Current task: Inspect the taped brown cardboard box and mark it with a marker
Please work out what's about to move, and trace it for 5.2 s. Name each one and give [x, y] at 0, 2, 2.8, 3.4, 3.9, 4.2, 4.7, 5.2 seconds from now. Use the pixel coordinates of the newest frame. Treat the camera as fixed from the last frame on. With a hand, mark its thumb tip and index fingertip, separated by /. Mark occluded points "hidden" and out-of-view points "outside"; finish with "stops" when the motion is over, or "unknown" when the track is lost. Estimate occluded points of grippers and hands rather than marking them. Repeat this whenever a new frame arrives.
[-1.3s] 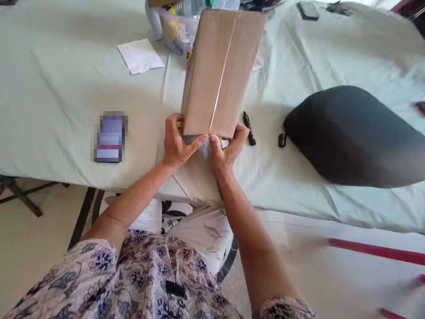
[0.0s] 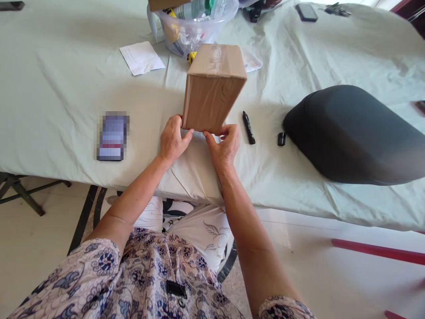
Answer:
taped brown cardboard box: [212, 87] [218, 96] [191, 91] [199, 83] [195, 87] [193, 87] [193, 94] [185, 92]
left hand: [192, 131]/[183, 125] [171, 113]/[176, 107] unknown
right hand: [207, 133]/[219, 134] [249, 121]/[256, 114] [208, 134]/[211, 146] [216, 123]/[209, 136] [225, 123]/[241, 107] [234, 105]/[245, 92] [197, 120]/[224, 100] [208, 121]/[209, 110]

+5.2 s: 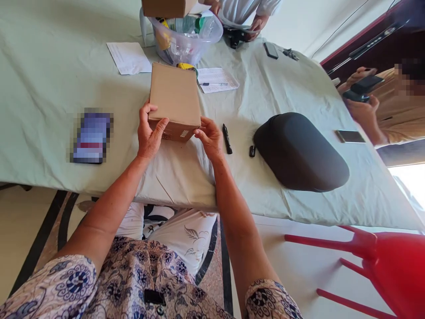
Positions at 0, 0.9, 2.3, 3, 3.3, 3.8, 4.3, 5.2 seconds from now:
taped brown cardboard box: [175, 100] [191, 101] [195, 100] [201, 101] [202, 100] [204, 102] stops
left hand: [168, 122]/[157, 109] [168, 122]/[160, 96] unknown
right hand: [194, 130]/[195, 120] [199, 127]/[205, 116] [206, 127]/[206, 122] [214, 126]/[212, 122] [213, 126]/[226, 116] [183, 124]/[207, 95] [190, 121]/[211, 99] [178, 125]/[209, 93]

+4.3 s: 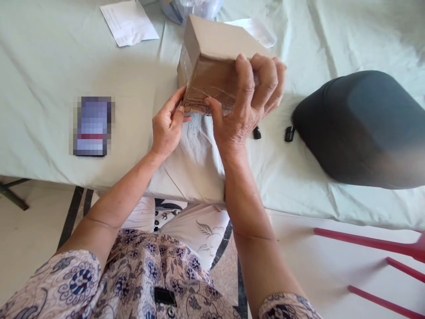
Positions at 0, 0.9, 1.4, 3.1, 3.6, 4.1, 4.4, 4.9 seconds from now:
taped brown cardboard box: [223, 66] [224, 63] [214, 59] [201, 60] [200, 62] [195, 67] [194, 67] [197, 64]
black marker: [256, 132] [256, 132] [256, 132] [256, 132] [253, 114] [205, 130] [180, 140] [202, 128]
left hand: [182, 105]/[187, 87] [184, 104]/[189, 95] [186, 105]/[190, 107] [180, 111]/[176, 98] [167, 110]/[167, 103] [159, 95]/[163, 83] [156, 95]/[161, 82] [174, 98]/[183, 83]
right hand: [202, 98]/[232, 61] [186, 105]/[231, 51] [196, 101]/[236, 70] [194, 103]/[209, 77] [252, 122]/[250, 111] [208, 134]/[203, 124] [174, 144]/[172, 137] [193, 125]/[192, 126]

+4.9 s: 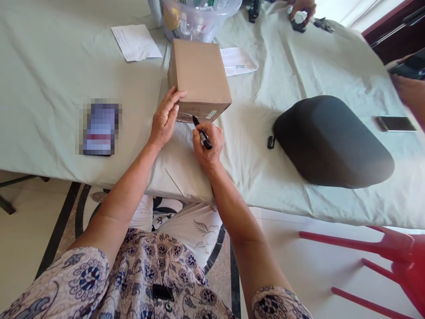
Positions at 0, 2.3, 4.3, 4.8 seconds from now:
taped brown cardboard box: [199, 81] [206, 88] stops
black marker: [202, 133] [230, 128] stops
right hand: [193, 131]/[192, 131] [254, 123]/[251, 115] [180, 167]/[177, 161] [266, 103]/[250, 103]

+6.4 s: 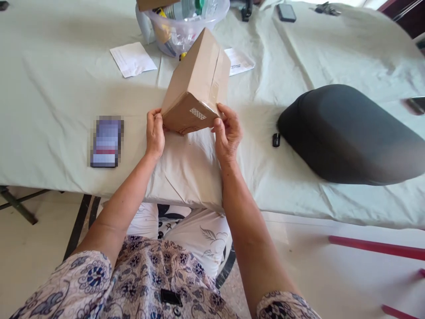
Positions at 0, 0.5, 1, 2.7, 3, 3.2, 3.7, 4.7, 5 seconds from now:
taped brown cardboard box: [197, 84] [196, 93] [192, 92] [192, 91] [194, 88] [195, 87] [203, 91] [190, 93] [192, 90]
left hand: [156, 112]/[161, 108] [166, 115]/[173, 117] [182, 124]/[159, 96] [178, 118]/[146, 94] [167, 110]/[150, 97] [162, 108]/[157, 98] unknown
right hand: [215, 119]/[213, 103] [205, 123]/[208, 103] [192, 137]/[207, 103] [183, 137]/[189, 120] [211, 122]/[218, 110] [228, 117]/[233, 106] [245, 116]/[245, 97] [231, 119]/[223, 107] [230, 119]/[225, 105]

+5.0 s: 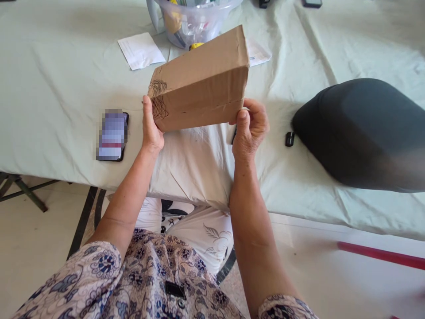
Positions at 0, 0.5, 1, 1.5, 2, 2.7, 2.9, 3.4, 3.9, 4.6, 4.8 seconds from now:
taped brown cardboard box: [201, 83] [216, 76] [215, 82] [201, 88] [193, 86] [188, 70] [191, 71] [197, 69] [197, 73] [199, 74] [200, 76]
left hand: [143, 97]/[162, 85] [191, 119]/[162, 88] [196, 123]/[155, 89] [174, 107]/[148, 86] [171, 106]/[144, 85] unknown
right hand: [242, 114]/[236, 99] [219, 115]/[265, 88] [208, 120]/[250, 90] [232, 116]/[231, 116] [227, 121]/[237, 97] [185, 136]/[194, 123] [190, 133]/[200, 118] [234, 115]/[233, 101] [243, 113]/[234, 103] [188, 138]/[197, 110] [191, 137]/[199, 112]

